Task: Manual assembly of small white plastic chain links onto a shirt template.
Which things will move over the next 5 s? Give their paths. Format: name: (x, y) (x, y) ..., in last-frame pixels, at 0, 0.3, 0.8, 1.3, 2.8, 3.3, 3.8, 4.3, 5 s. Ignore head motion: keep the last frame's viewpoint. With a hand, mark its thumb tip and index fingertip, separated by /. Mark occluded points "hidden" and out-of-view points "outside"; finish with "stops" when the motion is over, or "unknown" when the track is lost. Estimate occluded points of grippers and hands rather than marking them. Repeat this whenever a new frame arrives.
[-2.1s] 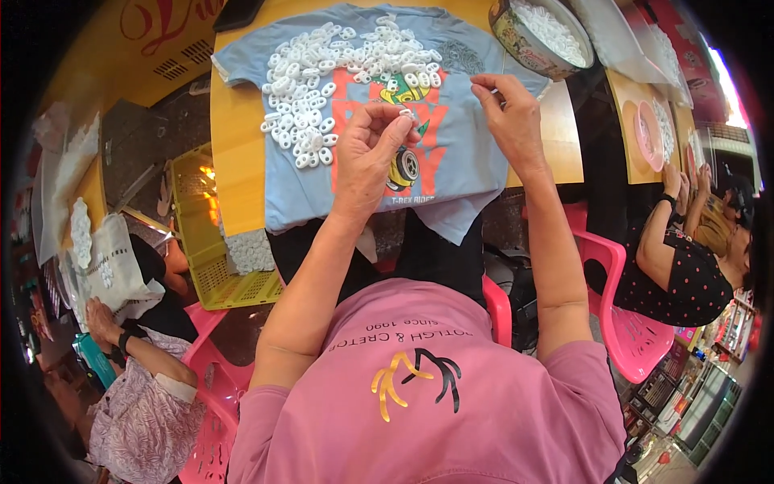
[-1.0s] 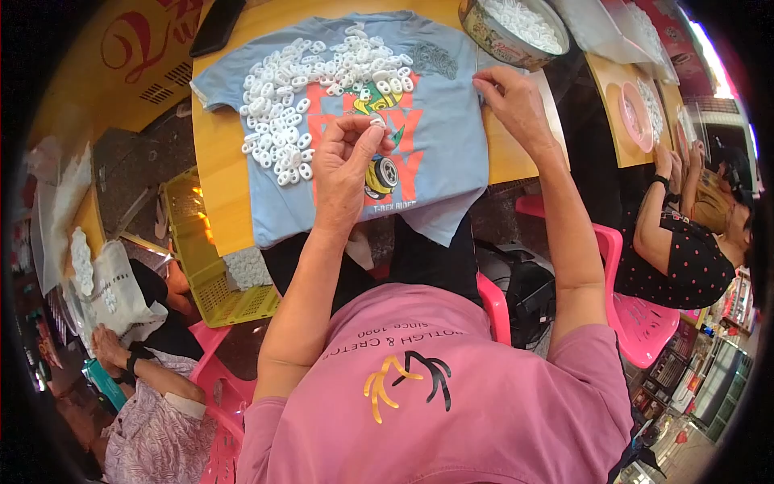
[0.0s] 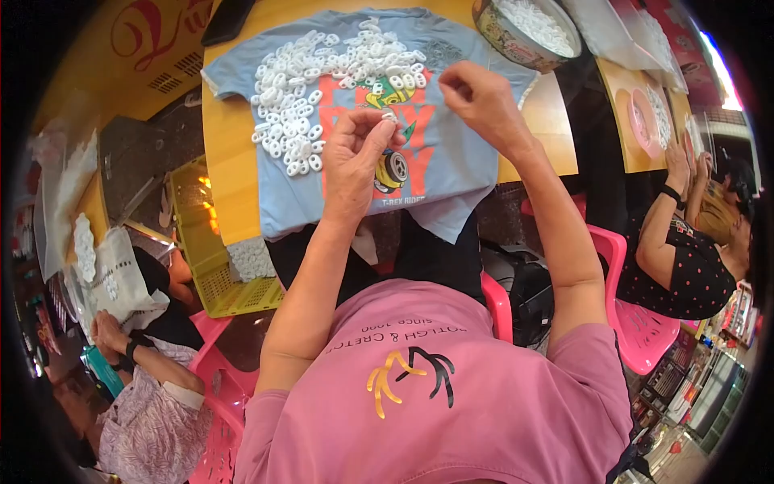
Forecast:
right hand: (445, 89)/(442, 77) (451, 83)/(447, 73) (433, 90)/(433, 82) (442, 87)/(445, 80) (402, 109)/(399, 107) (399, 114)/(400, 114) (396, 114)/(398, 113) (404, 122)/(405, 116) (406, 124)/(407, 119)

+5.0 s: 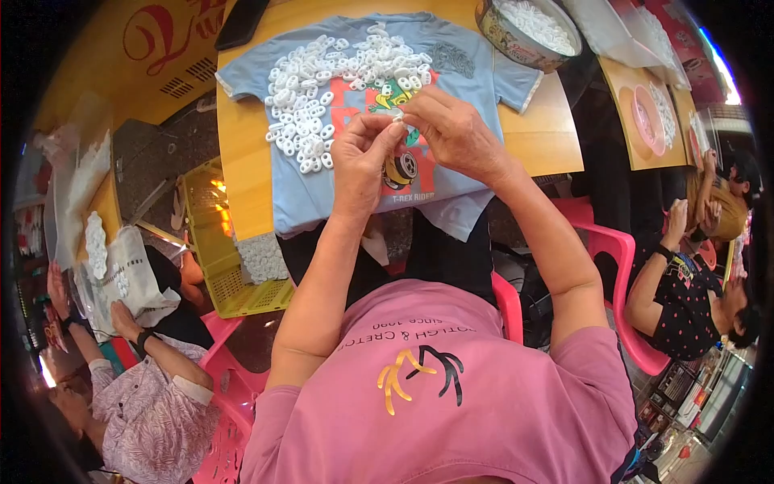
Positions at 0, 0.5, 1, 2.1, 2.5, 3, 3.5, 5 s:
small white plastic insert: hidden hidden hidden hidden (414, 88) (408, 101) (408, 106) (407, 108)
right hand: (415, 122)/(416, 117) (409, 116)/(412, 110) (408, 121)/(409, 114) (405, 88)/(405, 77) (421, 88)/(416, 85) (418, 101)/(418, 97) (420, 112)/(413, 99) (417, 114)/(413, 102)

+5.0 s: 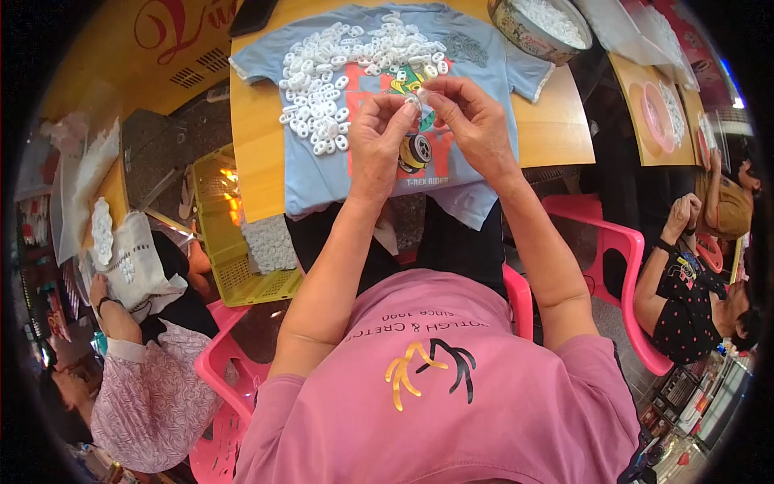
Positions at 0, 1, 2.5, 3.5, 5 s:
white plastic oval link: (411, 100) (409, 99) (390, 164) (239, 260) (309, 201)
left hand: (408, 107)/(405, 102) (405, 108)/(403, 105) (393, 178)/(404, 140) (236, 282)/(263, 244) (309, 212)/(317, 204)
right hand: (431, 99)/(427, 88) (423, 106)/(416, 93) (412, 157)/(391, 103) (255, 265)/(238, 197) (324, 201)/(324, 200)

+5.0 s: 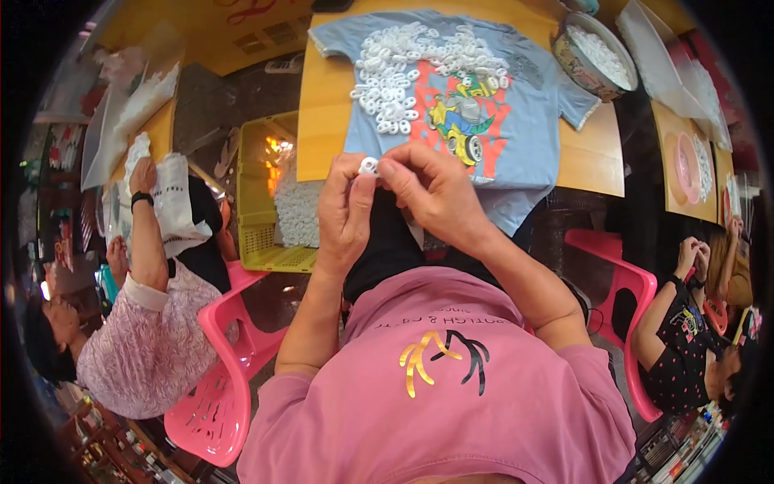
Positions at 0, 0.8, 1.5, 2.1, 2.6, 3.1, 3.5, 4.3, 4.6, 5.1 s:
white plastic oval link: (369, 167) (410, 165) (411, 163) (403, 170) (393, 190) (395, 164) (410, 154) (410, 158) (284, 178) hidden
left hand: (367, 176)/(375, 172) (406, 181)/(400, 165) (415, 179)/(403, 155) (384, 181)/(410, 147) (376, 191)/(421, 170) (367, 176)/(391, 143) (400, 161)/(399, 155) (399, 162)/(399, 164) (281, 183)/(281, 182) (311, 180)/(309, 170)
right hand: (384, 169)/(382, 170) (421, 162)/(411, 154) (426, 159)/(417, 153) (418, 165)/(412, 149) (401, 191)/(408, 122) (411, 163)/(415, 117) (425, 163)/(416, 138) (420, 168)/(410, 150) (463, 119)/(457, 107) (467, 82)/(473, 79)

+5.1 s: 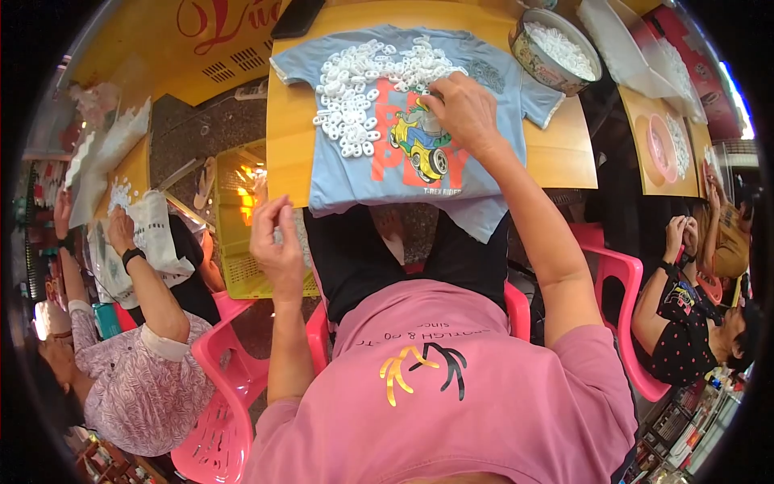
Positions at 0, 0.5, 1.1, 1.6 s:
white plastic oval link: hidden (434, 125) (458, 135) (438, 137)
left hand: (285, 209)/(282, 199) (417, 145)/(422, 128) (456, 142)/(456, 134) (437, 140)/(433, 132)
right hand: (430, 94)/(435, 90) (444, 124)/(441, 116) (467, 132)/(458, 135) (492, 98)/(494, 94)

